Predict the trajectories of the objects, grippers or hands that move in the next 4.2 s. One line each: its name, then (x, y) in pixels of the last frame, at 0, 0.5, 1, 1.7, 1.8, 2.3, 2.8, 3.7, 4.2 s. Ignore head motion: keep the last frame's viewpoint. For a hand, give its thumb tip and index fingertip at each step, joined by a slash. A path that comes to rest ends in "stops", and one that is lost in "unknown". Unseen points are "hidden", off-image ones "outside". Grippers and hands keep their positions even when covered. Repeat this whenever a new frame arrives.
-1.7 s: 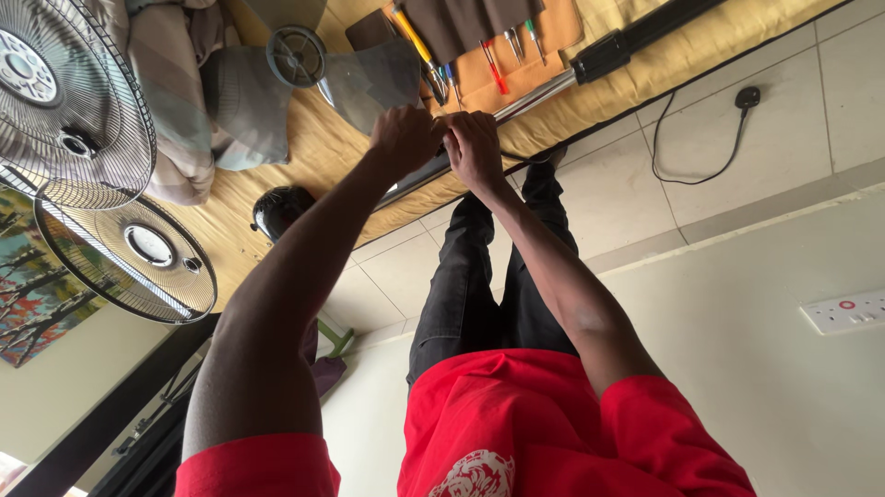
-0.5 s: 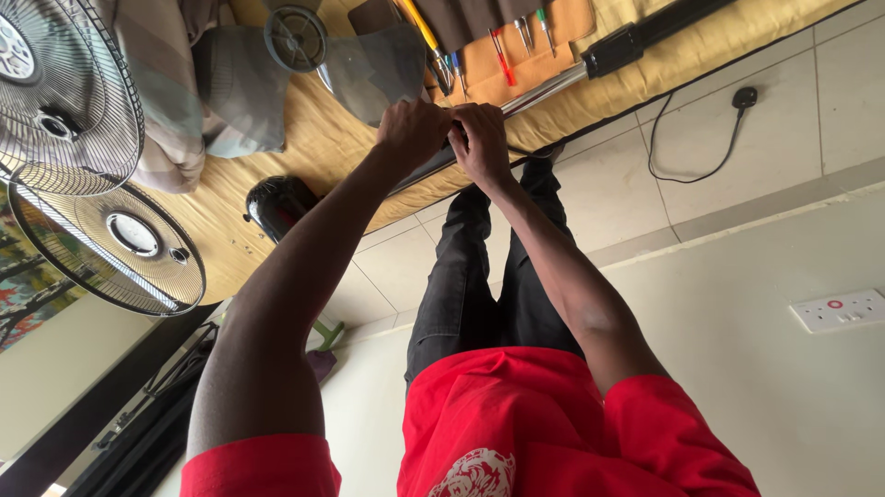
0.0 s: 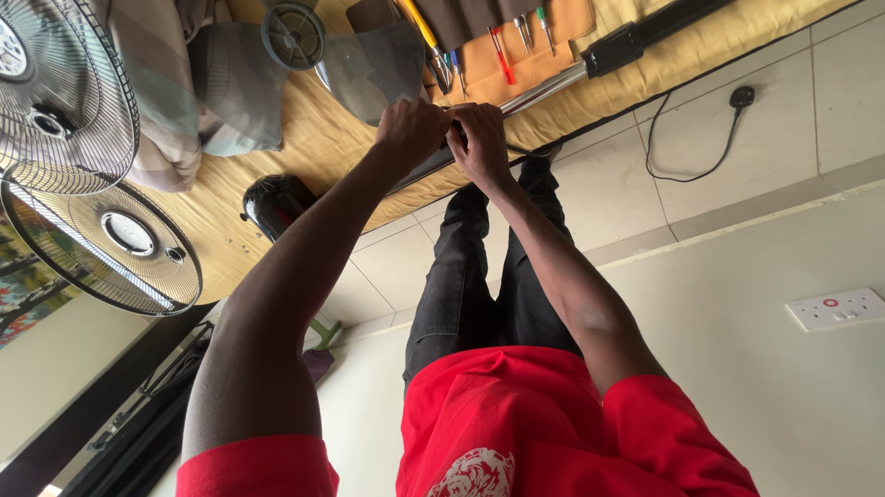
small black-handled screwdriver: hidden hidden hidden hidden hidden (468, 99) (459, 121) (462, 125) (454, 122)
left hand: (443, 126)/(436, 126) (442, 131)/(439, 127) (447, 127)/(428, 136) (443, 128)/(438, 118) (445, 128)/(442, 109) (448, 171)/(422, 120) (456, 162)/(426, 130) stops
right hand: (450, 129)/(451, 118) (451, 132)/(452, 118) (450, 132)/(449, 119) (454, 128)/(453, 117) (455, 125)/(454, 115) (462, 104)/(467, 98) (457, 128)/(457, 118) (456, 127)/(454, 119) (450, 127)/(451, 119)

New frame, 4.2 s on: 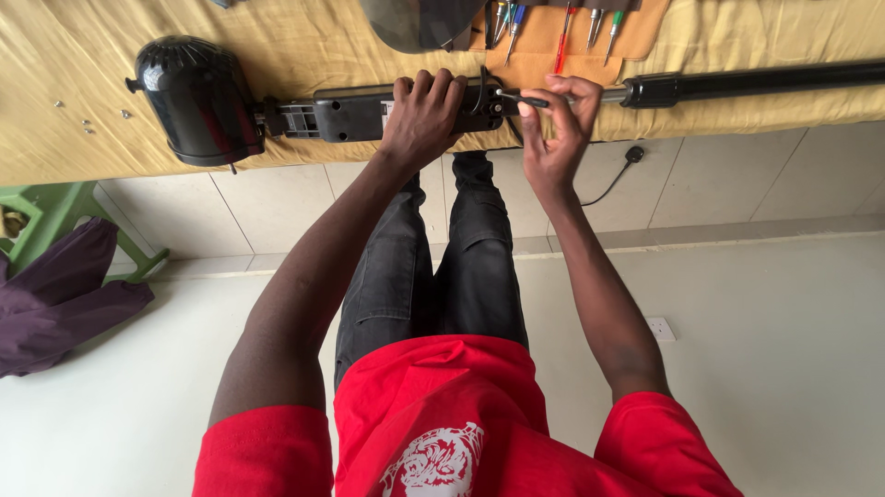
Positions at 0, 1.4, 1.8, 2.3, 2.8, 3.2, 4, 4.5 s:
small black-handled screwdriver: (527, 99) (335, 200) (309, 183) (302, 143) (306, 111) (492, 51) (619, 72) (608, 76)
left hand: (465, 127)/(456, 80) (298, 201)/(338, 184) (255, 156)/(262, 143) unknown
right hand: (521, 102)/(524, 95) (331, 223)/(345, 185) (303, 202)/(314, 164) (293, 165)/(313, 125) (300, 135)/(319, 95) (499, 45)/(507, 30) (618, 70)/(615, 64) (603, 76)/(601, 66)

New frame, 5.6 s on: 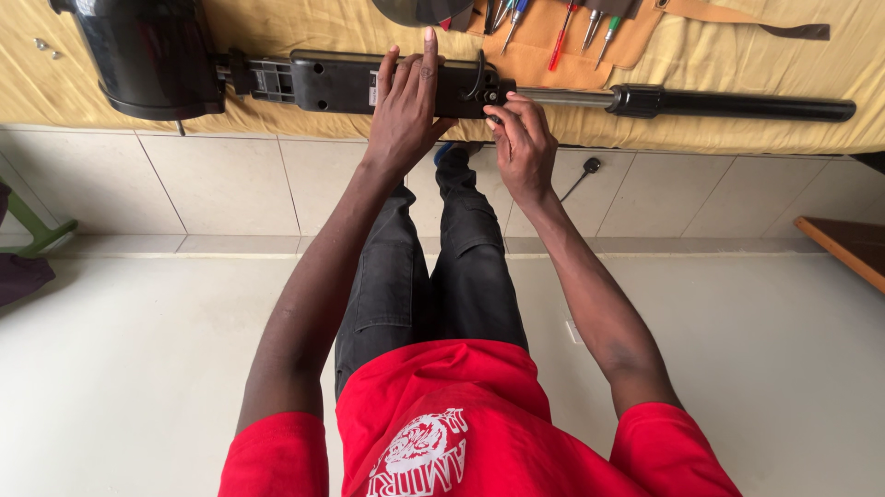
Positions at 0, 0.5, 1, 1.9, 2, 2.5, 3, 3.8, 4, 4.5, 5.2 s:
left hand: (453, 121)/(426, 38) (453, 122)/(428, 38) (481, 141)/(468, 126) (470, 129)/(466, 129) (468, 130)/(463, 127) (461, 132)/(459, 131) (464, 132)/(460, 140) (457, 138)/(452, 137) (464, 139)/(461, 135) (465, 136)/(457, 133) (475, 128)/(464, 140)
right hand: (494, 121)/(489, 108) (490, 121)/(487, 108) (484, 127)/(485, 121) (486, 119)/(490, 115) (485, 121)/(492, 119) (484, 122)/(492, 122) (485, 126)/(487, 122) (482, 129)/(488, 124) (488, 133)/(493, 119) (487, 128)/(496, 126) (476, 118)/(478, 117)

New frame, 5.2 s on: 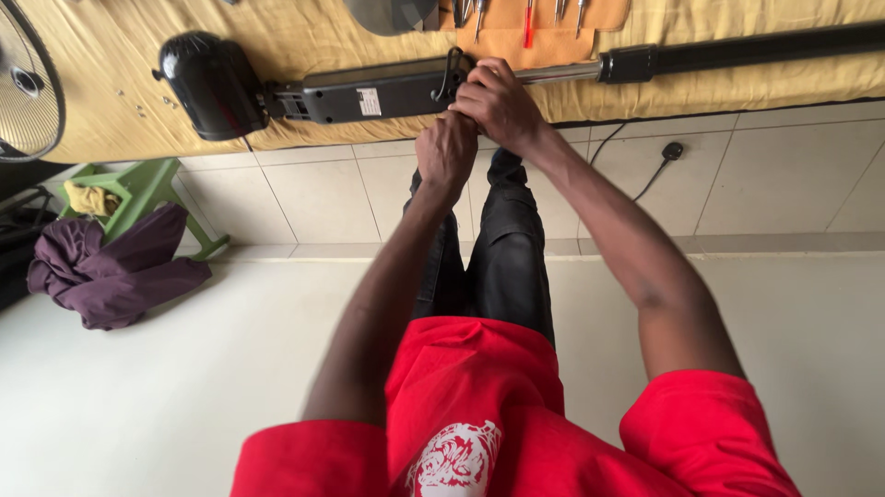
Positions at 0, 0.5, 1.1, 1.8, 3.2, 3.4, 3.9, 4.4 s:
left hand: (466, 119)/(459, 132) (449, 121)/(443, 116) (449, 119)/(444, 118) (448, 115)/(438, 114) (455, 108)/(442, 96) (449, 118)/(446, 110) (468, 118)/(461, 129) (451, 115)/(443, 108)
right hand: (456, 108)/(459, 106) (449, 110)/(456, 106) (453, 108)/(461, 106) (456, 106)/(464, 101) (468, 101)/(470, 90) (460, 104)/(472, 94) (456, 107)/(455, 106) (462, 110)/(465, 102)

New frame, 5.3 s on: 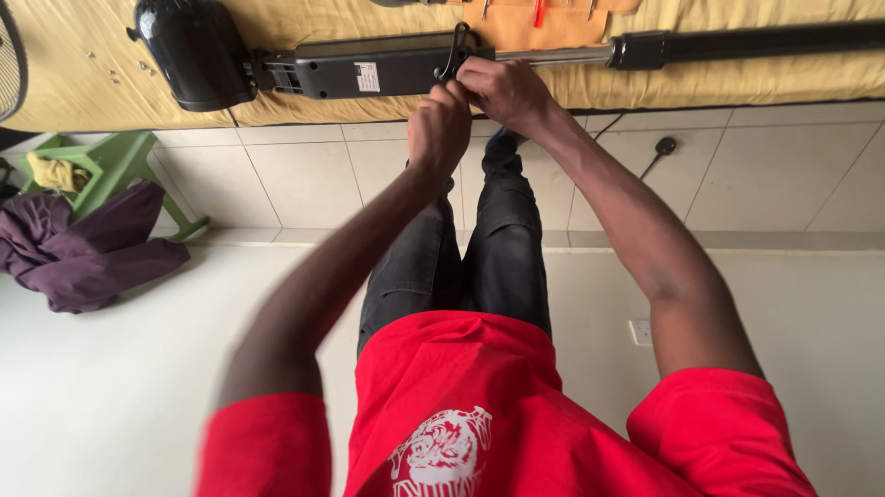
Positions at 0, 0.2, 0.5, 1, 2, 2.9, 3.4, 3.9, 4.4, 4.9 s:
left hand: (456, 106)/(446, 104) (457, 104)/(448, 96) (461, 109)/(456, 108) (473, 106)/(462, 103) (476, 100)/(463, 111) (456, 105)/(449, 106) (452, 110)/(431, 111) (452, 108)/(439, 118) (455, 108)/(437, 106) (442, 114)/(435, 108)
right hand: (461, 91)/(466, 88) (469, 92)/(470, 88) (462, 99)/(464, 90) (468, 90)/(465, 90) (479, 93)/(452, 85) (463, 87)/(448, 77) (446, 84)/(447, 96) (457, 94)/(435, 92) (456, 86)/(442, 94) (453, 86)/(445, 101)

